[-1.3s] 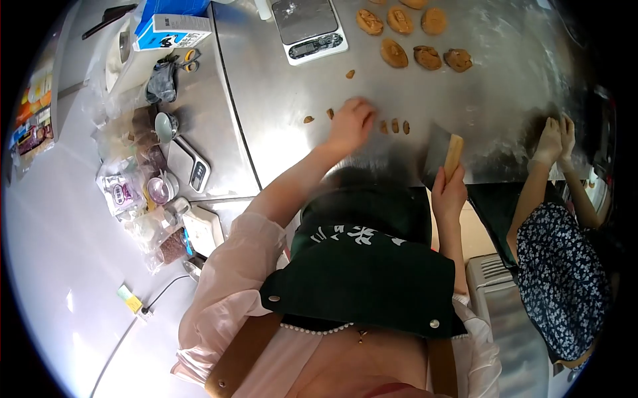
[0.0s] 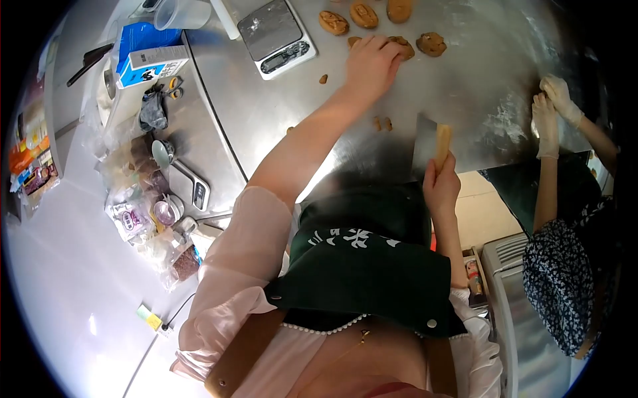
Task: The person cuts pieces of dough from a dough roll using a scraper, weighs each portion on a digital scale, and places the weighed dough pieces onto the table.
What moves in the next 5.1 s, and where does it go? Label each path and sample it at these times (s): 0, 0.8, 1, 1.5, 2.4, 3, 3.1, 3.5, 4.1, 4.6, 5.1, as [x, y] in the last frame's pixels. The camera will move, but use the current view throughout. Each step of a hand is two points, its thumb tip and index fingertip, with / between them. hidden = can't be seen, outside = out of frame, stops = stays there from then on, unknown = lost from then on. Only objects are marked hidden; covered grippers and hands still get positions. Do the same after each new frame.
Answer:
left hand: [399, 57]/[401, 52] [386, 130]/[394, 128] [423, 73]/[431, 71] [431, 52]/[448, 48] [402, 5]/outside [331, 104]/[337, 98] [326, 114]/[329, 108] [350, 42]/[352, 38] [317, 59]/[322, 50] [323, 43]/[324, 39] [307, 57]/[314, 50]
right hand: [431, 161]/[444, 149] [433, 163]/[447, 151] [434, 163]/[448, 150] [435, 165]/[449, 152] [437, 164]/[449, 152] [436, 162]/[448, 149] [435, 159]/[447, 146] [433, 155]/[446, 142] [432, 152]/[443, 139] stops

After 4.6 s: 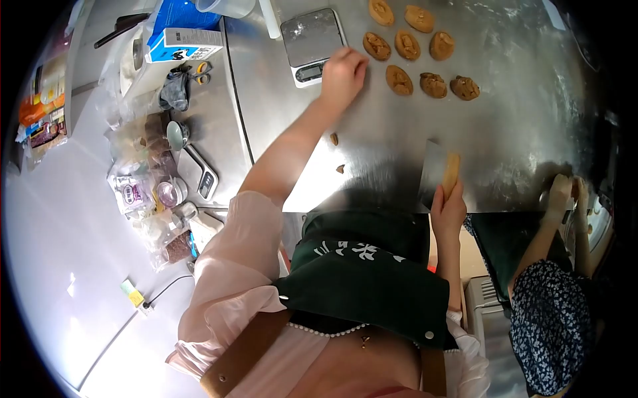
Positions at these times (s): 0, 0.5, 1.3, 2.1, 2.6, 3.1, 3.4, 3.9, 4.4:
dough scraper with wooden handle: [443, 172] [441, 173] [439, 166] [432, 167] [434, 167] [433, 162] [429, 164] [379, 163] [364, 146]
small dough wedge: [341, 169] [341, 169] [341, 169] [341, 169] [341, 169] [341, 169] [341, 169] [363, 140] hidden
left hand: [363, 65]/[366, 62] [345, 76]/[354, 71] [382, 20]/[388, 17] [315, 142]/[315, 138] [401, 36]/[405, 31] [401, 18]/[411, 8] [340, 156]/[341, 150] [362, 144]/[362, 139] [358, 145]/[359, 142]
right hand: [439, 187]/[454, 176] [439, 185]/[451, 175] [436, 181]/[451, 170] [431, 179]/[445, 167] [430, 182]/[444, 170] [432, 179]/[447, 168] [420, 179]/[433, 167] [381, 181]/[391, 166] [367, 166]/[376, 155]

